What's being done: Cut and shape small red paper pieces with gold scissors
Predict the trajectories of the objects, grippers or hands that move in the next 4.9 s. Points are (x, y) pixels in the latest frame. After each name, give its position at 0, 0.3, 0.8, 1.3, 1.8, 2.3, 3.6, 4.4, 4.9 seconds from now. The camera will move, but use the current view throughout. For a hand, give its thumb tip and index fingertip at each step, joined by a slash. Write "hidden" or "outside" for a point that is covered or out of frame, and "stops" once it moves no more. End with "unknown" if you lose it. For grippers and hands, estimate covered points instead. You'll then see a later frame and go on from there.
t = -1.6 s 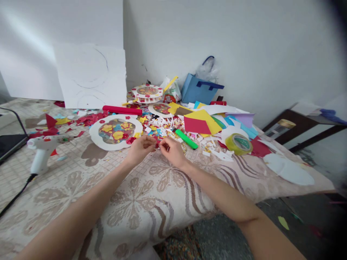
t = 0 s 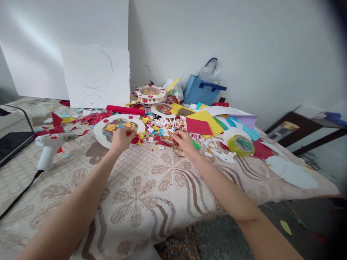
red paper strip: (164, 144) (164, 144) (161, 143) (162, 138) (159, 139) (170, 138) (168, 134) (165, 150) (165, 145)
left hand: (135, 133)/(136, 134) (139, 132)/(141, 130) (152, 139)/(154, 138) (155, 141)/(156, 141) (159, 143)/(159, 139) (162, 145)/(162, 142) stops
right hand: (171, 134)/(172, 138) (170, 140)/(170, 141) (168, 145)/(165, 145) (169, 141)/(168, 142) (166, 142)/(162, 142) (166, 138)/(167, 139) (169, 137)/(171, 139) (166, 149)/(165, 149) (164, 144)/(166, 145)

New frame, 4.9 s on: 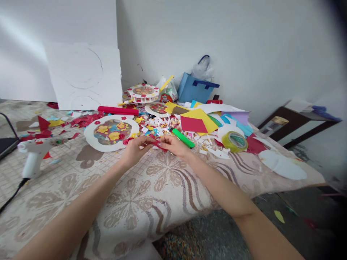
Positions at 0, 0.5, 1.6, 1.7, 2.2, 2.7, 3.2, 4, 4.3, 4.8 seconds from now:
red paper strip: (159, 145) (159, 143) (159, 141) (158, 142) (162, 137) (162, 136) (161, 137) (159, 135) (159, 137) (161, 139)
right hand: (158, 145)/(161, 145) (160, 139)/(161, 137) (160, 138)/(162, 138) (160, 139)/(161, 139) (159, 139)/(161, 138) (158, 140)/(159, 141) (156, 143)/(159, 141) (157, 141)/(158, 144) (155, 142)/(158, 146) (156, 144)/(156, 148)

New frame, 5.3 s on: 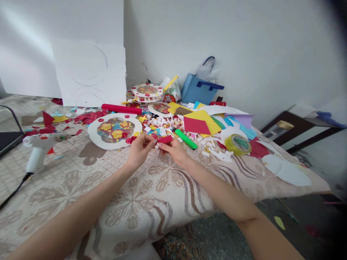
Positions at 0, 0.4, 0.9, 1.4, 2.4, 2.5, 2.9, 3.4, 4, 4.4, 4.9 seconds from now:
right hand: (158, 144)/(158, 145) (160, 143)/(159, 145) (161, 139)/(161, 142) (160, 140)/(161, 144) (160, 142)/(160, 145) (160, 144)/(161, 146) (166, 135)/(168, 143) (160, 141)/(162, 143) stops

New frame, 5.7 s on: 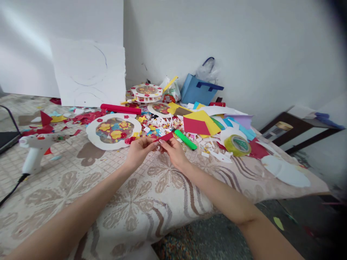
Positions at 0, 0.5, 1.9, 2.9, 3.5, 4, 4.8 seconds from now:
gold scissors: (183, 147) (183, 147) (183, 147) hidden hidden (173, 146) (175, 134)
red paper strip: (165, 137) (164, 138) (158, 136) (156, 134) (161, 137) (156, 134) (160, 140)
left hand: (159, 144)/(157, 142) (157, 142)/(155, 145) (155, 140)/(150, 143) (153, 138)/(149, 142) (154, 140)/(153, 145) (150, 136)/(146, 140) (155, 141)/(152, 145)

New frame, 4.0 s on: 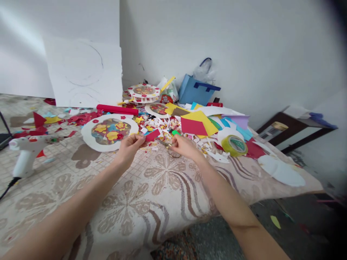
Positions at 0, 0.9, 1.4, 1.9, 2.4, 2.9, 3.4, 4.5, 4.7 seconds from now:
gold scissors: (170, 147) (171, 135) (171, 136) (154, 147) (156, 149) (156, 149) (156, 149) (164, 142) (163, 144)
red paper strip: (152, 135) (157, 141) (156, 139) (148, 127) (153, 132) (153, 132) (152, 132) (156, 144) (156, 144)
left hand: (146, 137)/(143, 142) (152, 142)/(149, 146) (151, 141)/(147, 143) (142, 133)/(140, 136) (146, 136)/(142, 138) (146, 136)/(142, 139) (146, 136)/(141, 139) (148, 139)/(143, 142) (150, 140)/(148, 144)
right hand: (171, 146)/(172, 144) (165, 137)/(168, 140) (165, 136)/(166, 142) (152, 153)/(159, 160) (153, 149)/(156, 160) (152, 150)/(157, 160) (153, 149)/(158, 160) (161, 148)/(167, 150) (163, 146)/(164, 146)

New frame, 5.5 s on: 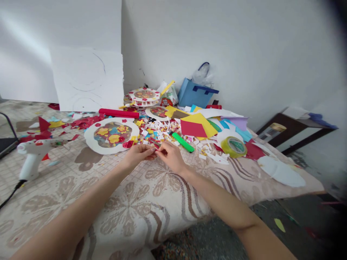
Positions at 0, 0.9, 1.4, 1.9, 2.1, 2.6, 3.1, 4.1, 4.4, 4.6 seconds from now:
right hand: (157, 151)/(160, 155) (161, 151)/(157, 148) (158, 148)/(159, 149) (158, 147)/(159, 149) (157, 147)/(159, 149) (158, 147)/(161, 146) (159, 146)/(160, 150) stops

